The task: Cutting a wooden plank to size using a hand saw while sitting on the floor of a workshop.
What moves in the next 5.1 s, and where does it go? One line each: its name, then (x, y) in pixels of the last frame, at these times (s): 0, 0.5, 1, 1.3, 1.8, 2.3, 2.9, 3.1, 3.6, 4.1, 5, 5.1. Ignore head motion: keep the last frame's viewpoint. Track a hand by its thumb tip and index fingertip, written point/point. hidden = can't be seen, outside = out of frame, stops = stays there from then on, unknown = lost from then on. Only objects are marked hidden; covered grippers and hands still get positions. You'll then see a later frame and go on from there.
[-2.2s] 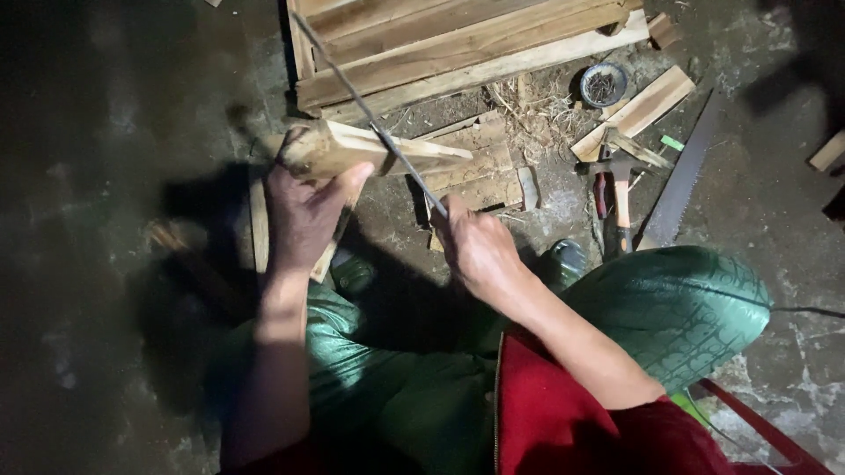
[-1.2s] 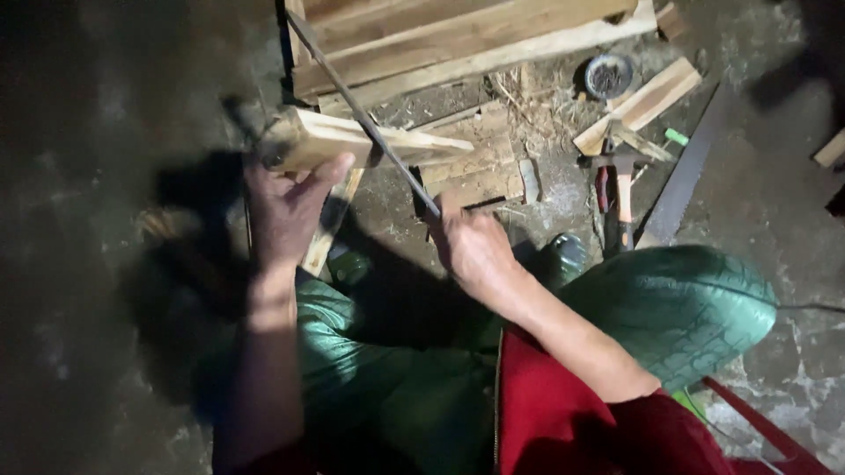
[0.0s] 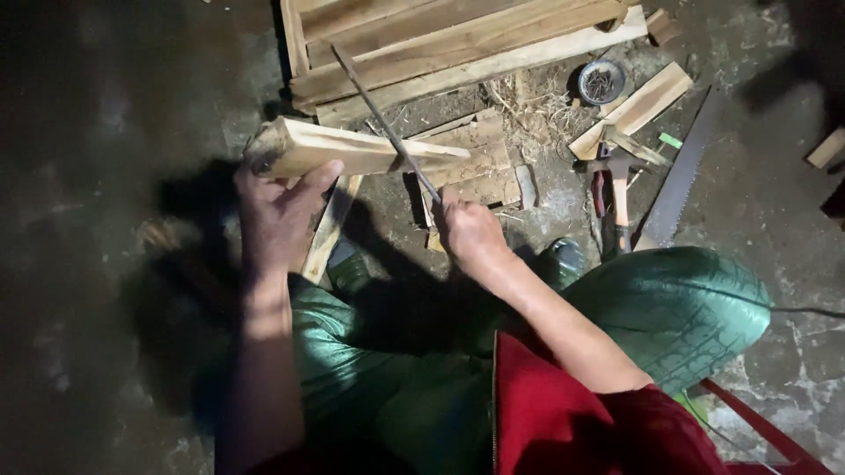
pale wooden plank: (346, 150) (346, 148) (345, 147) (345, 146) (345, 144) (336, 146) (334, 161) (331, 163) (324, 163) (336, 180) (340, 203) (339, 204)
curved billhook knife: (401, 149) (408, 151) (422, 148) (419, 150) (420, 150) (420, 158) (379, 171) (409, 167) (422, 162) (466, 145) (433, 165) (432, 165)
left hand: (349, 159)/(323, 148) (344, 153)/(313, 144) (336, 163)/(290, 134) (338, 163)/(294, 131) (338, 160)/(285, 136) (335, 167)/(302, 134) (332, 183)/(301, 146) (327, 183)/(293, 149) (324, 186)/(294, 150) (318, 196)/(294, 165) (334, 222)/(288, 201) (339, 226)/(293, 201)
right hand: (443, 236)/(445, 242) (446, 222)/(453, 222) (459, 220)/(460, 222) (458, 223)/(459, 227) (463, 220)/(462, 225) (456, 228)/(457, 228) (444, 257)/(442, 257) (447, 231)/(450, 231) (439, 216)/(447, 236) (464, 188)/(471, 218) (442, 207)/(440, 221) (443, 210)/(441, 225)

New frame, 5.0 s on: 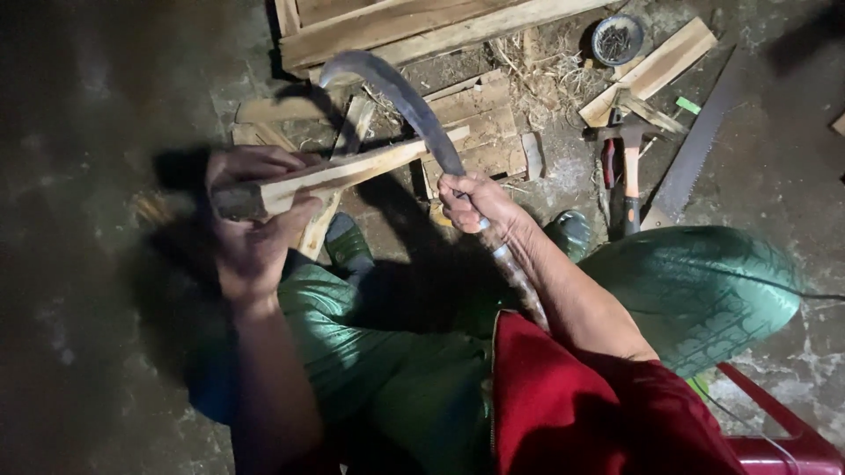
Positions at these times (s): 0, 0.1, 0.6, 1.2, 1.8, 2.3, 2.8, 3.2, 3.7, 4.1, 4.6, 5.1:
pale wooden plank: (333, 174) (332, 175) (340, 170) (334, 170) (352, 166) (332, 169) (323, 169) (323, 167) (320, 164) (321, 165) (316, 160) (316, 157)
curved billhook knife: (433, 132) (432, 132) (393, 139) (386, 143) (349, 168) (382, 157) (373, 157) (361, 166) (405, 149) (414, 150) (383, 158) (417, 146)
left hand: (326, 195)/(275, 172) (332, 199)/(280, 172) (344, 191)/(291, 163) (329, 181)/(271, 152) (346, 203)/(269, 154) (312, 209)/(233, 161) (305, 210)/(237, 145) (302, 205)/(232, 135) (293, 203)/(229, 148) (292, 203)/(224, 148) (283, 198)/(198, 156) (279, 198)/(199, 157)
right hand: (444, 178)/(442, 193) (444, 181)/(442, 197) (446, 212)/(446, 212) (443, 215)/(443, 208) (431, 244)/(426, 230) (441, 215)/(434, 210) (438, 223)/(431, 210) (438, 233)/(428, 218) (446, 209)/(445, 200) (448, 203)/(449, 199) (443, 219)/(437, 195) (457, 201)/(454, 196)

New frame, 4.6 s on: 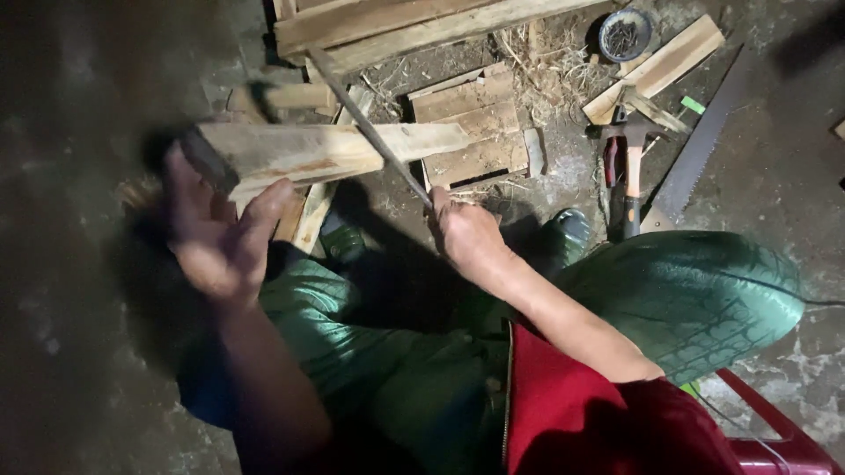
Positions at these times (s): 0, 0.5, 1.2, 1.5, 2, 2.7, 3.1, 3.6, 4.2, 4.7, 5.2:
pale wooden plank: (317, 152) (317, 149) (319, 149) (316, 142) (335, 140) (329, 105) (310, 123) (362, 99) (428, 104) (250, 189) (234, 188)
curved billhook knife: (385, 150) (420, 139) (435, 147) (433, 146) (434, 150) (474, 145) (463, 156) (466, 179) (474, 233) (442, 173) (490, 136)
left hand: (282, 191)/(191, 145) (277, 191)/(192, 146) (282, 181)/(197, 125) (277, 176)/(196, 111) (310, 165)/(243, 110) (346, 108)/(256, 62) (257, 59)/(225, 63) (297, 78)/(193, 32) (331, 285)/(231, 155) (132, 191)/(189, 174) (124, 160)/(169, 164)
right hand: (444, 215)/(439, 190) (458, 196)/(455, 192) (464, 198)/(460, 195) (461, 193)/(458, 198) (459, 202)/(461, 197) (510, 188)/(506, 175) (516, 179)/(496, 133) (386, 177)/(417, 127) (517, 50)/(491, 66) (478, 195)/(457, 152) (520, 181)/(516, 154)

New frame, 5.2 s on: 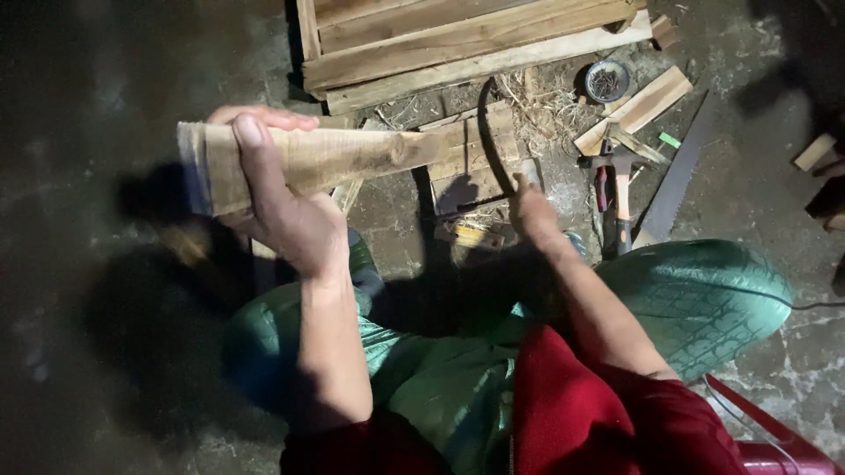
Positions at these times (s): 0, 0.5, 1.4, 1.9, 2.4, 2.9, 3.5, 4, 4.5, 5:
pale wooden plank: (319, 157) (373, 135) (364, 135) (365, 136) (363, 134) (357, 134) (363, 131) (361, 148) (350, 143) (361, 142)
curved billhook knife: (494, 158) (465, 144) (436, 147) (409, 145) (430, 141) (398, 148) (427, 135) (414, 149) (390, 157) (405, 148)
left hand: (248, 124)/(269, 136) (322, 108)/(321, 93) (317, 114)/(280, 108) (331, 116)/(298, 112) (328, 117)/(294, 114) (316, 119)/(275, 109) (297, 128)/(259, 98) (308, 161)/(274, 143) (301, 154)/(266, 134) (317, 154)/(278, 139)
right hand: (520, 201)/(515, 178) (478, 197)/(481, 200) (457, 215)/(464, 220) (446, 218)/(460, 232) (455, 216)/(464, 221) (447, 231)/(452, 229) (458, 181)/(457, 196) (451, 203)/(443, 218) (453, 217)/(443, 207) (454, 213)/(446, 213)

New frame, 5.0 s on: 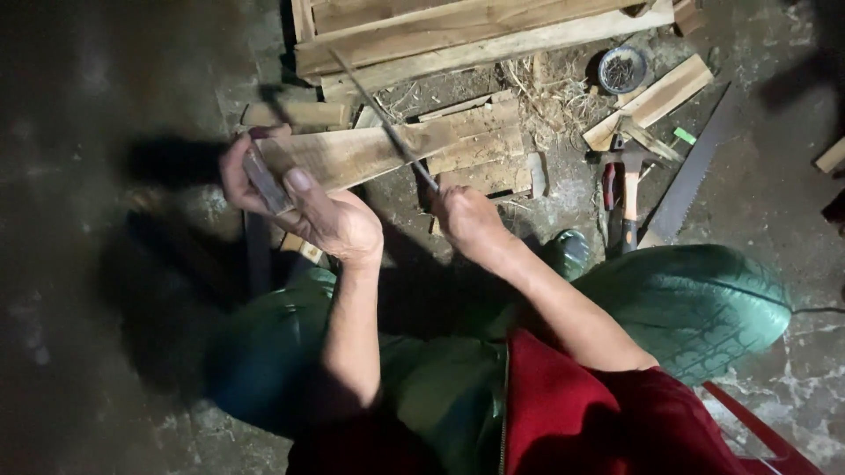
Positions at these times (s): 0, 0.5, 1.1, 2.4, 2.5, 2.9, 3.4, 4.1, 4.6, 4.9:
pale wooden plank: (346, 156) (342, 154) (344, 155) (334, 147) (337, 146) (350, 151) (342, 149) (328, 150) stops
curved billhook knife: (401, 145) (385, 152) (410, 145) (428, 145) (415, 144) (413, 146) (423, 141) stops
left hand: (295, 171)/(251, 153) (292, 171)/(247, 151) (285, 171)/(242, 152) (266, 170)/(259, 140) (261, 168)/(251, 129) (286, 172)/(254, 125) (270, 173)/(244, 125) (251, 173)/(220, 129) (258, 168)/(225, 125) (249, 166)/(220, 124)
right hand: (454, 211)/(445, 210) (435, 219)/(434, 207) (456, 202)/(446, 215) (465, 194)/(456, 194) (454, 202)/(450, 206) (449, 199)/(447, 207) (463, 193)/(457, 211) (465, 192)/(459, 205) (463, 199)/(457, 213) (466, 194)/(464, 206)

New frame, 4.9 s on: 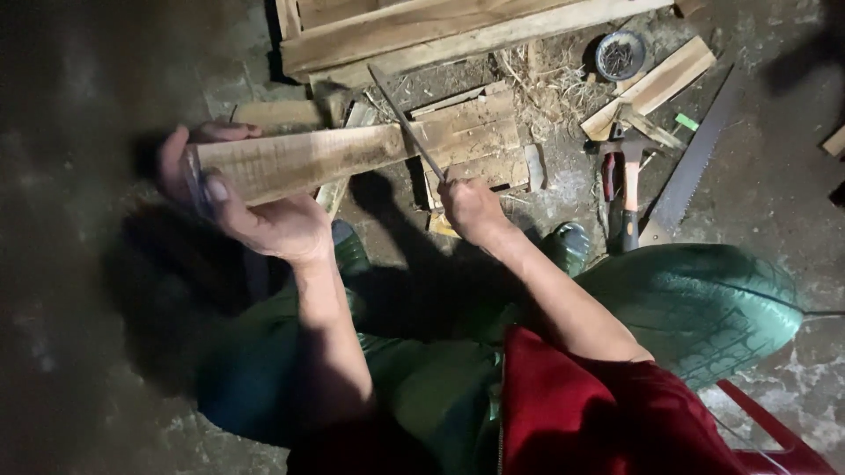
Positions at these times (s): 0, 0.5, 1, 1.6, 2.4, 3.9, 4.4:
pale wooden plank: (304, 160) (303, 158) (307, 158) (291, 148) (231, 222) (264, 183) (319, 148)
curved billhook knife: (415, 140) (425, 142) (429, 139) (409, 141) (391, 129) (501, 125) (457, 136)
left hand: (223, 182)/(191, 141) (210, 184)/(177, 147) (263, 172)/(214, 129) (233, 137)/(275, 124) (60, 296)/(72, 208) (188, 189)/(190, 143) (227, 183)/(213, 104)
right hand: (459, 192)/(457, 205) (456, 182)/(449, 191) (458, 195)/(457, 197) (450, 197)/(449, 200) (466, 200)/(469, 185) (527, 160)/(522, 196) (489, 200)/(488, 195)

